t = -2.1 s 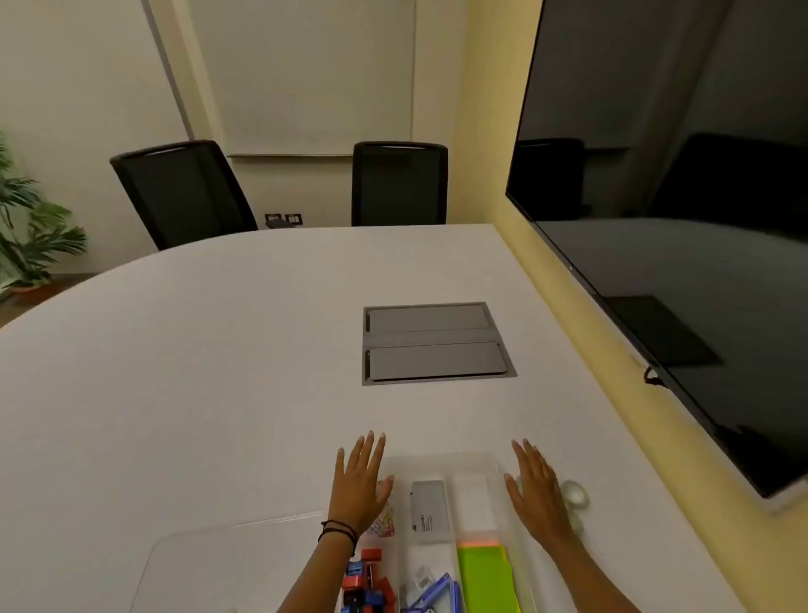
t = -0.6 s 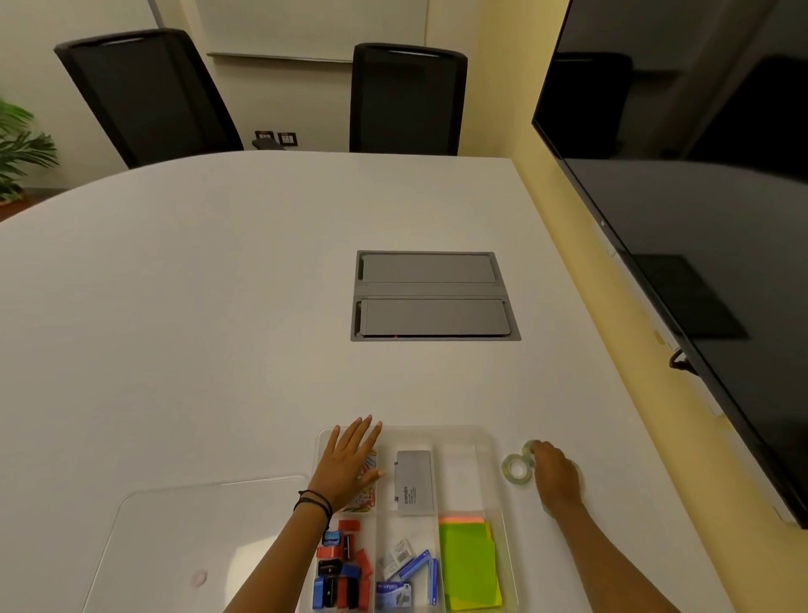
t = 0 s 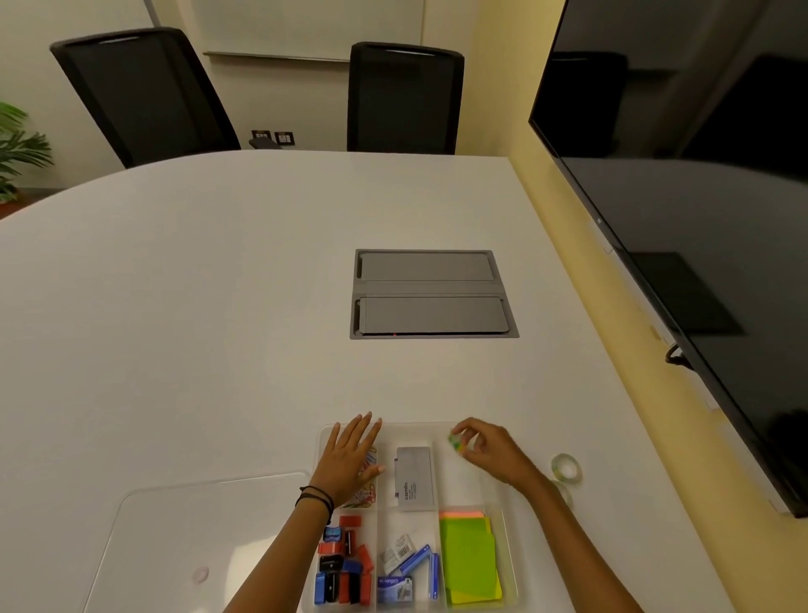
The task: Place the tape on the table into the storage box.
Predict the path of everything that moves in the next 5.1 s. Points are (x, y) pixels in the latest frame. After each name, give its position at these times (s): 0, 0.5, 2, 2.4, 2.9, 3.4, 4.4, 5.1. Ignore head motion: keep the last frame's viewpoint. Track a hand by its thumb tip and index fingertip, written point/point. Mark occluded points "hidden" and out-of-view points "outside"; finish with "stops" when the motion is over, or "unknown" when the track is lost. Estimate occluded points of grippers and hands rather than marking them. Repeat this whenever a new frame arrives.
clear tape roll: (458, 441) (443, 452) stops
clear tape roll: (518, 465) (518, 465) (507, 439) (452, 470) (449, 482) (450, 486) stops
clear tape roll: (562, 495) (562, 495) (562, 495) (562, 495) (562, 495) (562, 495) (553, 499) (470, 447)
left hand: (393, 459)/(378, 424) (391, 455)/(377, 436) (386, 443)/(376, 399) (382, 440)/(375, 410) (392, 464)/(391, 421) (380, 435)/(368, 401) (394, 464)/(390, 435) (391, 459)/(383, 413)
right hand: (463, 452)/(454, 438) (446, 459)/(437, 446) (497, 442)/(506, 425) (443, 480)/(449, 460) (438, 493)/(443, 471) (444, 494)/(445, 469) (543, 517)/(550, 482) (463, 457)/(462, 429)

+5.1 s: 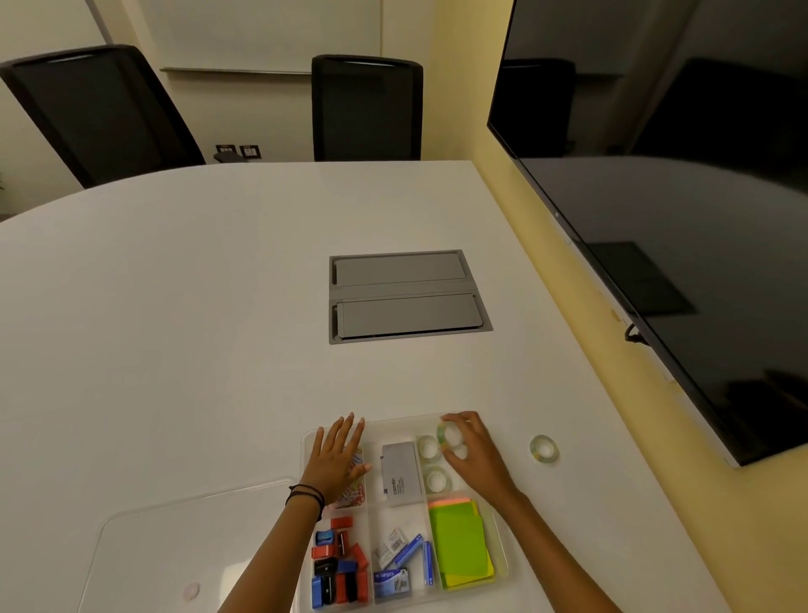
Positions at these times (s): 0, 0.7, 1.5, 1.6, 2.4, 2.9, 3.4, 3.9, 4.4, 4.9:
clear tape roll: (451, 435) (443, 445) (447, 446) (447, 446) (447, 446) (447, 446) (447, 446) (442, 445) (436, 441) (430, 441)
clear tape roll: (544, 449) (544, 449) hidden hidden (509, 450) (449, 469) (447, 472) (447, 477) (447, 477) hidden
left hand: (375, 453)/(364, 410) (365, 437)/(351, 397) (367, 440)/(353, 399) (367, 439)/(352, 399) (368, 444)/(354, 402) (363, 437)/(348, 397) (359, 432)/(342, 396) (380, 487)/(349, 401) (370, 450)/(345, 398) (380, 484)/(349, 405)
right hand: (445, 445)/(442, 419) (461, 451)/(435, 439) (501, 427)/(495, 418) (522, 435)/(519, 420) (501, 461)/(505, 439) (444, 478)/(442, 452) (447, 477)/(442, 454) (442, 447)/(436, 432) (436, 444)/(429, 423) (446, 442)/(429, 423)

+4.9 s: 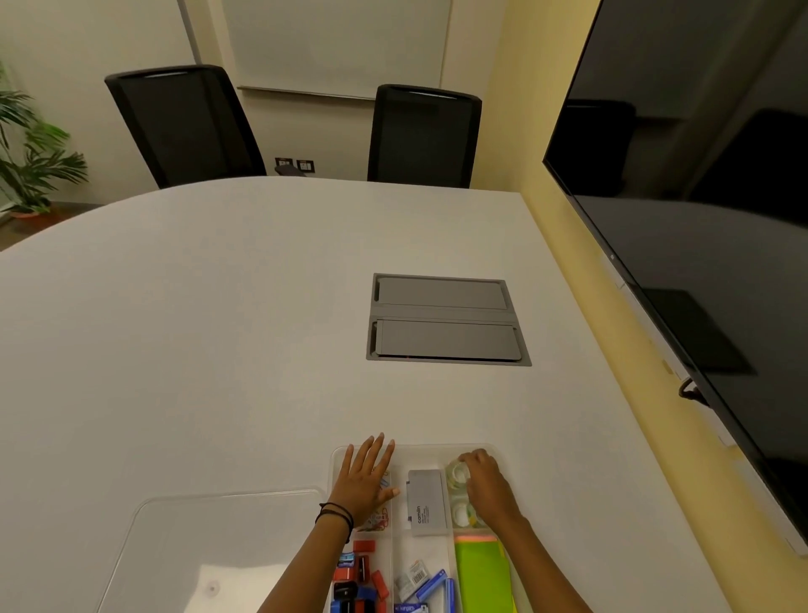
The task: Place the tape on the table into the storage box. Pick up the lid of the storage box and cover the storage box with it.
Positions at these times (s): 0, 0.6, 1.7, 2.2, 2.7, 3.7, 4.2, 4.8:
left hand: (408, 510)/(385, 424) (406, 508)/(383, 422) (397, 516)/(385, 452) (400, 511)/(383, 421) (405, 512)/(382, 421) (402, 516)/(381, 426) (384, 476)/(383, 432) (118, 609)/(105, 586)
right hand: (477, 477)/(461, 454) (451, 488)/(445, 459) (450, 484)/(449, 457) (478, 500)/(478, 488) (486, 495)/(472, 498) (476, 500)/(475, 501) (456, 493)/(459, 480) (300, 555)/(287, 547)

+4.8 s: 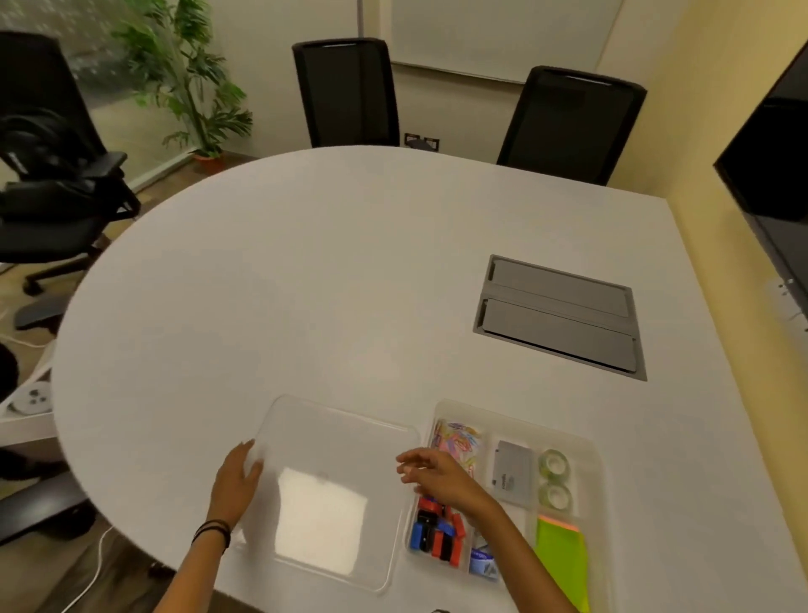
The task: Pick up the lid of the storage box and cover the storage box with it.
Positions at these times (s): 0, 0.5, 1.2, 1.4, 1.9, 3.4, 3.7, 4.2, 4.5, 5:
clear plastic box lid: (331, 487) (321, 488) (317, 464) (316, 434) (391, 391) (508, 497) (506, 495) (505, 492) (503, 482) (502, 485)
left hand: (259, 464)/(251, 445) (238, 474)/(237, 469) (228, 436)/(243, 433) (215, 415)/(232, 411) (274, 364)/(293, 360) (423, 455)/(422, 431) (426, 449)/(426, 433) (421, 450)/(424, 422) (422, 440)/(424, 419) (424, 444)/(422, 442)
right hand: (406, 470)/(395, 461) (370, 517)/(369, 488) (377, 489)/(390, 458) (396, 456)/(411, 434) (506, 417)/(467, 431) (607, 514)/(613, 496) (603, 517)/(611, 499) (597, 520)/(607, 498) (595, 516)/(604, 495) (591, 513)/(586, 507)

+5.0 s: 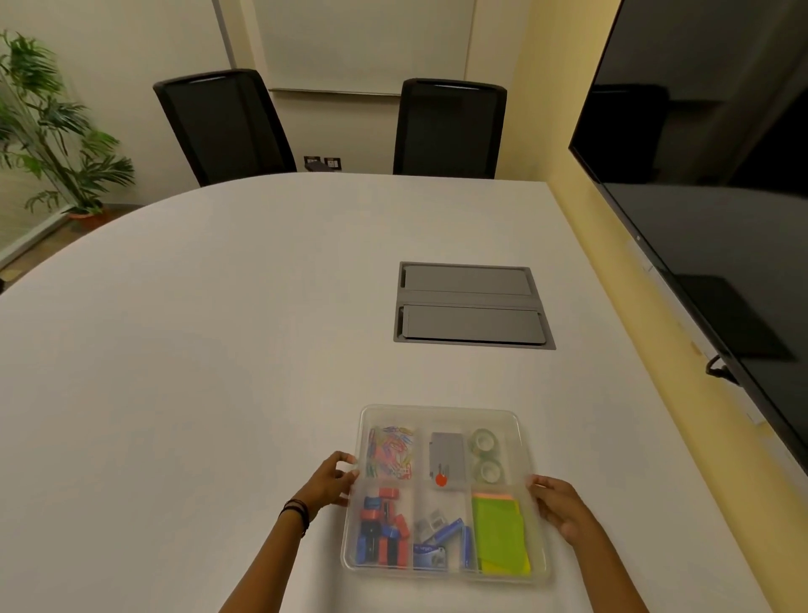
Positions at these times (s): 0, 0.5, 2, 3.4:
left hand: (358, 470)/(356, 468) (357, 471)/(357, 473) (433, 438)/(429, 410) (430, 527)/(421, 491)
right hand: (526, 487)/(522, 484) (518, 478)/(520, 488) (454, 450)/(461, 415) (440, 517)/(439, 474)

